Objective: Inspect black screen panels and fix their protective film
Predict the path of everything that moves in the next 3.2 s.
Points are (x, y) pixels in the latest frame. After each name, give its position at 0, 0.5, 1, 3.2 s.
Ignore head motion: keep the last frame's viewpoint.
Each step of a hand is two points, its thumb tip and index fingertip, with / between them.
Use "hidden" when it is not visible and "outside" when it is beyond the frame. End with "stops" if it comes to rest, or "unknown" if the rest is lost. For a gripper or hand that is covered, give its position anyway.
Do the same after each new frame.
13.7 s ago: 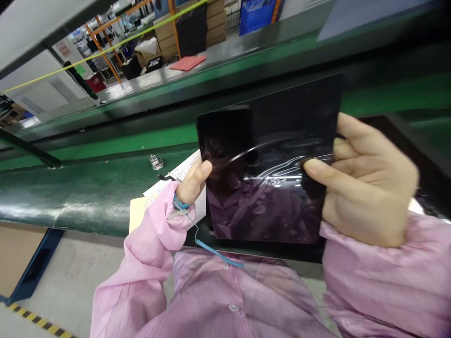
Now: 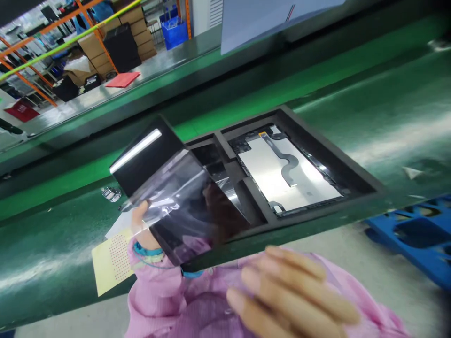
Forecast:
black screen panel: hidden (146, 204) (198, 181) (204, 178)
clear protective film: hidden (151, 204) (202, 194) (206, 185)
right hand: (243, 270)/(236, 271) (214, 197)/(220, 176) (228, 196)/(219, 178) (219, 151)/(210, 148)

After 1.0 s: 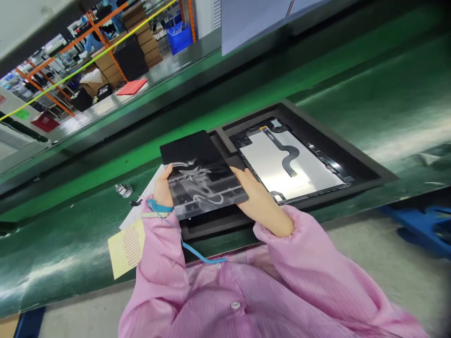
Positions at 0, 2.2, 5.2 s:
black screen panel: (201, 174) (205, 170) (213, 183)
clear protective film: (204, 186) (208, 176) (218, 211)
left hand: (169, 164)/(182, 160) (182, 176)/(190, 173) (181, 225)/(186, 219)
right hand: (229, 187)/(220, 170) (218, 144)/(211, 142) unknown

